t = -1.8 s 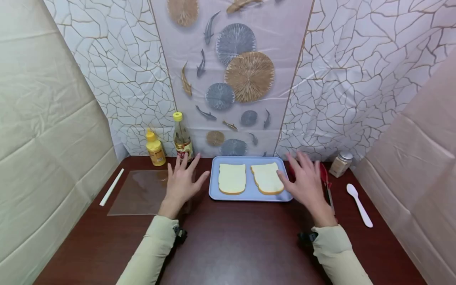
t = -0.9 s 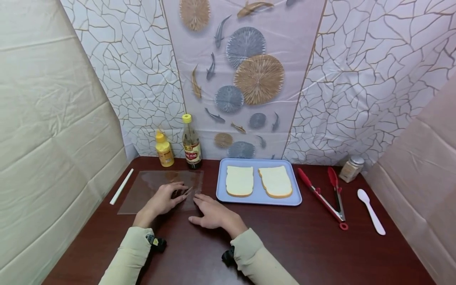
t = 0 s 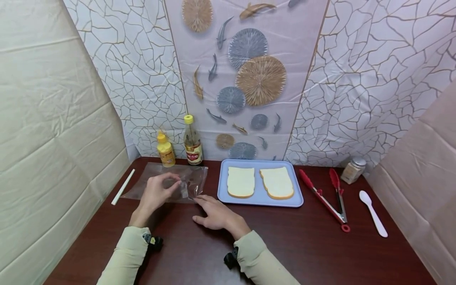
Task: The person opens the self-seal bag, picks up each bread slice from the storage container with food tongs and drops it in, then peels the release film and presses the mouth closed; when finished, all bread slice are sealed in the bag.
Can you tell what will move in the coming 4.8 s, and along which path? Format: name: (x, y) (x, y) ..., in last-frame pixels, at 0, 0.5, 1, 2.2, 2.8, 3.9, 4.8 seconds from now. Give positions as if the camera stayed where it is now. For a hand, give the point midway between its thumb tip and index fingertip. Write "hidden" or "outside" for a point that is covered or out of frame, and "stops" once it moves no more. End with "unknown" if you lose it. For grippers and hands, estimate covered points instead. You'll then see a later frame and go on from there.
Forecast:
red-tipped metal tongs: (330, 199) (330, 199) (330, 199) (330, 200) (330, 203) (292, 204) (290, 200)
right hand: (198, 206) (200, 202) (246, 192) (338, 200) (337, 205) (299, 211) (301, 205)

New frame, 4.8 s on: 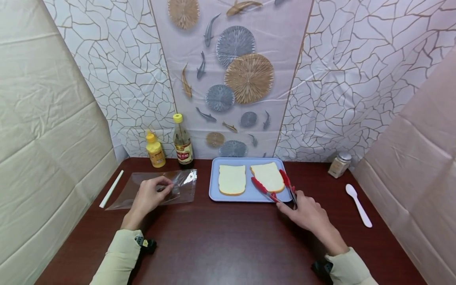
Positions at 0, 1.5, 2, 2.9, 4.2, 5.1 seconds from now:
clear self-seal plastic bag: (154, 189) (153, 187) (155, 187) (158, 184) (162, 187) (166, 186)
red-tipped metal tongs: (280, 196) (259, 179) (230, 188) (215, 197) (202, 194) (195, 193)
white bread slice: (267, 177) (240, 163) (209, 178) (191, 191) (181, 187) (174, 184)
right hand: (291, 201) (272, 184) (243, 191) (228, 198) (212, 195) (202, 193)

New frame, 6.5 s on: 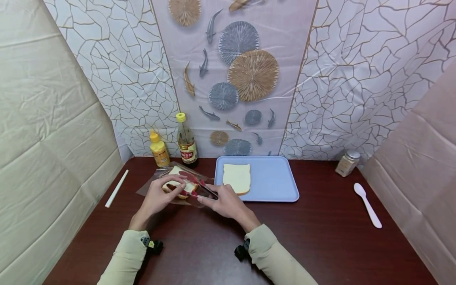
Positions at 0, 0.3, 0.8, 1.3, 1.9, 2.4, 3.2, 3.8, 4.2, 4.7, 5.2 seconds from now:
red-tipped metal tongs: (199, 191) (204, 191) (224, 195) (244, 188) (263, 190) (266, 188) (262, 186) (250, 189) (244, 194) (234, 195) (230, 196)
white bread slice: (237, 178) (237, 178) (237, 178) (237, 178) (242, 177) (243, 175) (243, 174) (228, 180) (221, 187) (212, 191) (207, 193)
left hand: (190, 184) (190, 184) (179, 177) (181, 177) (190, 184) stops
right hand: (207, 191) (210, 191) (232, 196) (253, 190) (272, 192) (276, 194) (272, 189) (262, 191) (256, 197) (247, 197) (243, 197)

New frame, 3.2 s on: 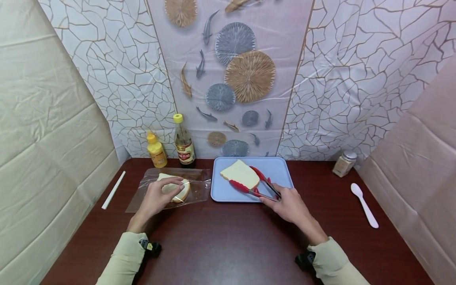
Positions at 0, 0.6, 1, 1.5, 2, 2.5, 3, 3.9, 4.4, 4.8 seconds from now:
red-tipped metal tongs: (259, 187) (247, 189) (241, 195) (232, 196) (228, 197) (228, 198) (226, 195) (225, 199) stops
white bread slice: (240, 175) (225, 180) (218, 188) (209, 192) (204, 194) (203, 196) (202, 191) (199, 195) (201, 193) (198, 196)
right hand: (270, 190) (259, 192) (253, 198) (244, 198) (240, 198) (240, 200) (239, 197) (237, 199) (237, 198) (233, 199)

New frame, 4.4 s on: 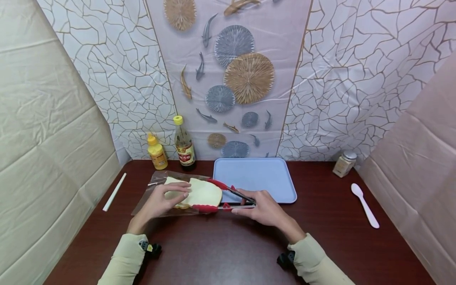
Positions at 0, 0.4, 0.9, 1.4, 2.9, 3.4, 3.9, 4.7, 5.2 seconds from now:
red-tipped metal tongs: (224, 198) (222, 200) (212, 197) (212, 195) (206, 195) stops
white bread slice: (202, 194) (198, 197) (191, 193) (192, 191) (186, 191) stops
right hand: (238, 198) (233, 199) (224, 197) (225, 195) (218, 195) stops

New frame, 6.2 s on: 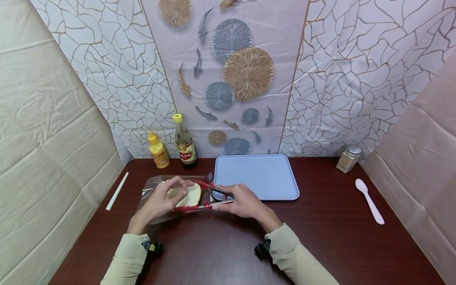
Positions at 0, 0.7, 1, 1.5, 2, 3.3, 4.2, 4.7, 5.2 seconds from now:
red-tipped metal tongs: (205, 196) (199, 199) (200, 197) (219, 198) (221, 200) (327, 186) (320, 190) stops
white bread slice: hidden hidden hidden hidden hidden (175, 198) (166, 195) stops
white bread slice: (184, 194) (179, 195) (179, 195) (180, 194) (183, 195) (174, 192) (165, 190) stops
left hand: (192, 191) (195, 191) (195, 192) (196, 193) (200, 194) (187, 190) (195, 172) (208, 172) (208, 176)
right hand: (218, 195) (212, 197) (213, 197) (230, 197) (233, 200) (333, 186) (307, 177) (225, 182) (208, 179)

